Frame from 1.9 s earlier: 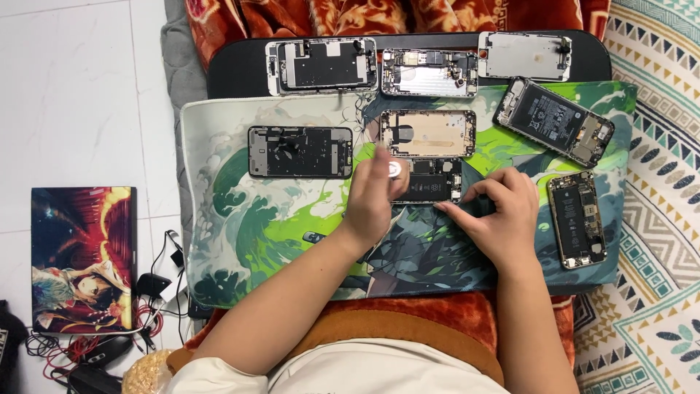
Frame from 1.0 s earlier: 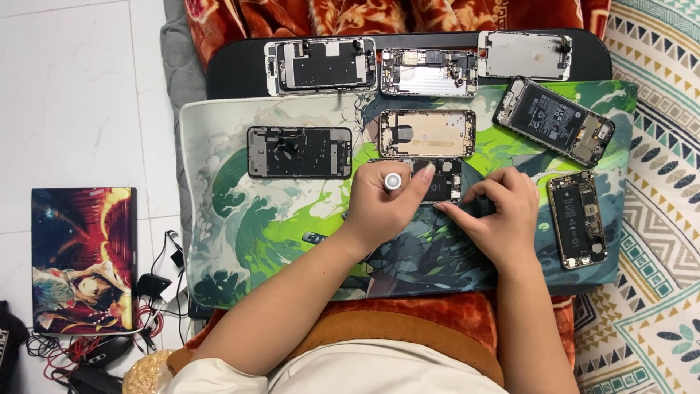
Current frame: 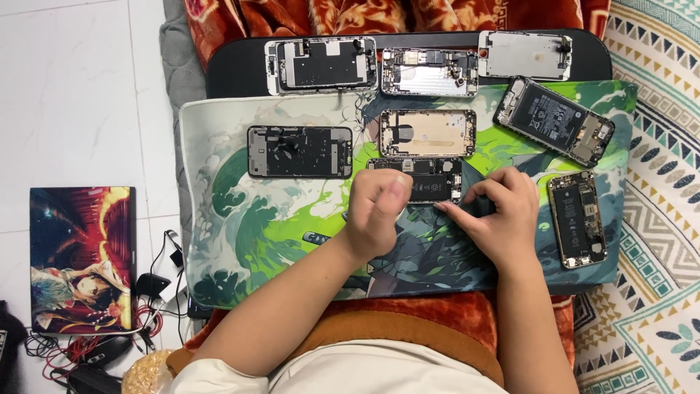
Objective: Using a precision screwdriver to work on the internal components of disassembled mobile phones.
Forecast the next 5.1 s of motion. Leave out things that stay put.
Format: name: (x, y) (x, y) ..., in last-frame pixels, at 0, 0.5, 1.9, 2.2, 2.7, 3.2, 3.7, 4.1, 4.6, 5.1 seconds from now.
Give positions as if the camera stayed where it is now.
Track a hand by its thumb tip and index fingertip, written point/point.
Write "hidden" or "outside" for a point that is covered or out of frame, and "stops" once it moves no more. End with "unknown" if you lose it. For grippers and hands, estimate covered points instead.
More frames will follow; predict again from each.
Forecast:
gray precision screwdriver: (361, 173) (334, 153) (376, 159) (362, 160) (382, 162) (380, 172) (372, 176) (383, 177) (405, 185) (383, 182)
left hand: (398, 176)/(381, 216) (324, 127)/(334, 165) (343, 112)/(379, 108) (351, 118)/(384, 107) (353, 123)/(380, 108) (357, 116)/(396, 107) (353, 130)/(396, 99) (364, 153)/(397, 96) (390, 155)/(422, 113) (381, 136)/(423, 107)

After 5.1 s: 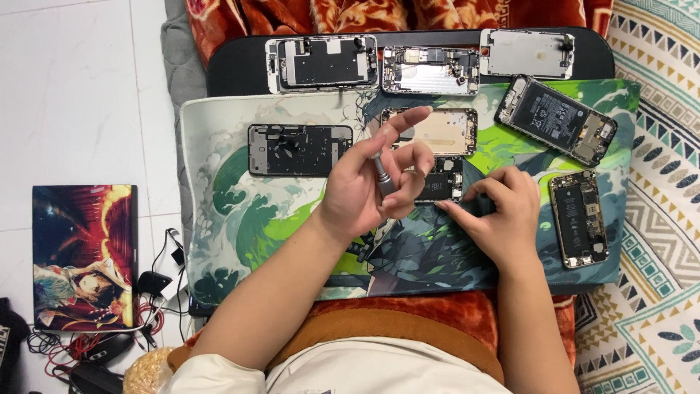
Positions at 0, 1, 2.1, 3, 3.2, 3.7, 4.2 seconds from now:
gray precision screwdriver: (384, 181) (398, 170) (390, 175) (398, 180) (397, 184) (400, 183) (402, 176)
left hand: (381, 134)/(424, 106) (392, 169)/(417, 110) (375, 188)/(434, 149) (392, 204)/(463, 174) (386, 199)/(467, 162) (390, 196)/(467, 153) (398, 195)/(462, 148)

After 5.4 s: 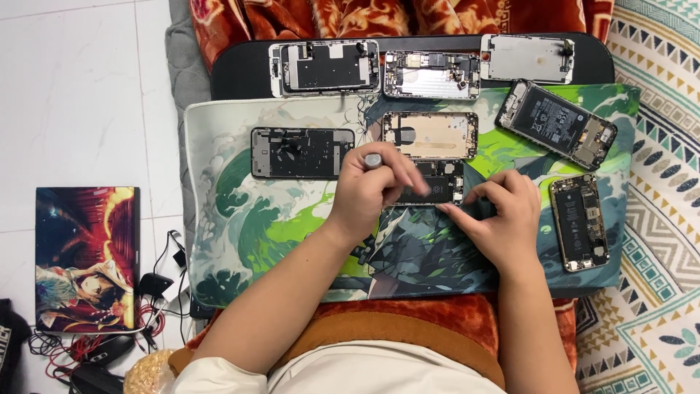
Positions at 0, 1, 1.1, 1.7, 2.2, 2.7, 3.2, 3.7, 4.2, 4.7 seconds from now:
gray precision screwdriver: (374, 162) (386, 161) (385, 161) (398, 178) (401, 179) (394, 174) (404, 175) (408, 177) stops
left hand: (397, 181)/(403, 189) (393, 180)/(395, 183) (394, 182)/(396, 184) (400, 195)/(408, 200) (403, 192)/(412, 199) (394, 192)/(396, 194) (397, 190)/(419, 192) (401, 189)/(430, 186) stops

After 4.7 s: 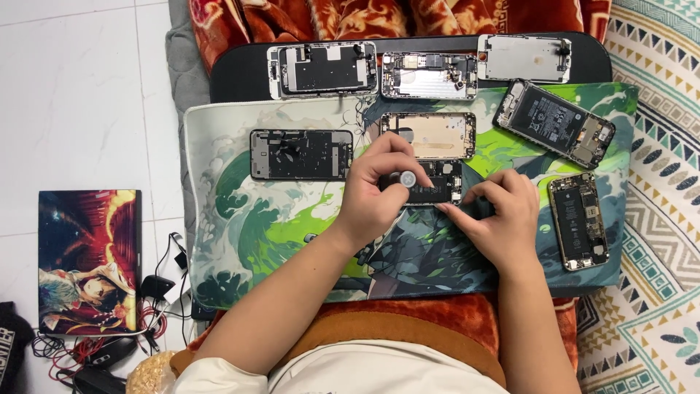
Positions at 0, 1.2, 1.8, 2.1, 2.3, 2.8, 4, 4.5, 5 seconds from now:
gray precision screwdriver: (407, 180) (408, 183) (407, 182) (404, 181) (405, 181) (406, 183) (434, 186) (448, 143) (438, 150)
left hand: (398, 192)/(429, 188) (396, 195)/(432, 189) (397, 196)/(432, 188) (391, 194)/(425, 189) (395, 194)/(430, 187) (394, 196)/(427, 192) (452, 194)/(446, 183) (424, 167)/(413, 153) (415, 179)/(452, 157)

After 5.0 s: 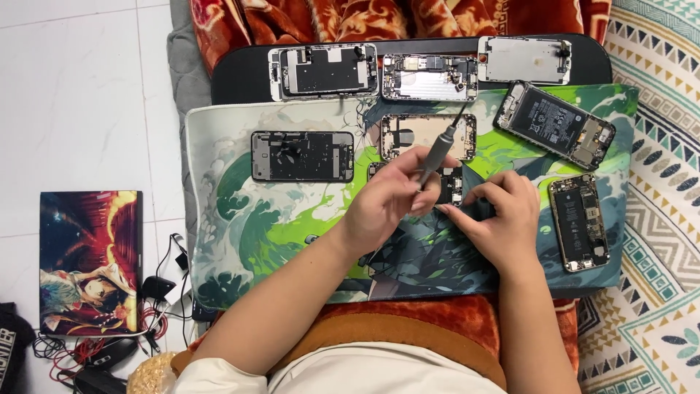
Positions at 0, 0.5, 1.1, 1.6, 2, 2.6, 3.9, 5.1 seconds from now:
gray precision screwdriver: (440, 150) (433, 205) (423, 140) (411, 169) (420, 169) (414, 152) (435, 169) (458, 192)
left hand: (417, 180)/(454, 157) (431, 178)/(447, 158) (424, 164)/(420, 150) (400, 154)/(454, 149) (407, 160)/(459, 160) (410, 156)/(436, 146) (431, 177)/(456, 169) (438, 187)/(450, 192)

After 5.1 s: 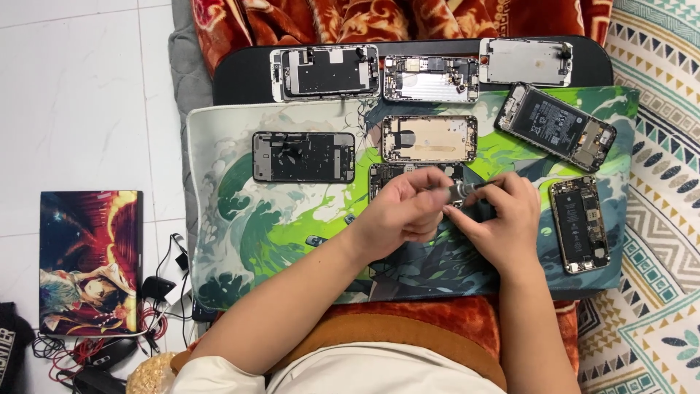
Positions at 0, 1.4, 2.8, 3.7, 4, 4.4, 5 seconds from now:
gray precision screwdriver: (457, 193) (427, 203) (416, 189) (455, 206) (462, 219) (465, 217) (462, 213)
left hand: (438, 188)/(449, 193) (420, 177)/(445, 213) (401, 154)/(455, 155) (463, 211)/(476, 189) (471, 225)/(473, 202) (471, 225)/(480, 203) (466, 219)/(471, 198)
right hand: (448, 205)/(472, 208) (447, 206)/(471, 209) (446, 206)/(472, 208) (445, 206)/(473, 206) (437, 221)/(470, 204) (436, 220)/(471, 202) (440, 214)/(471, 202)

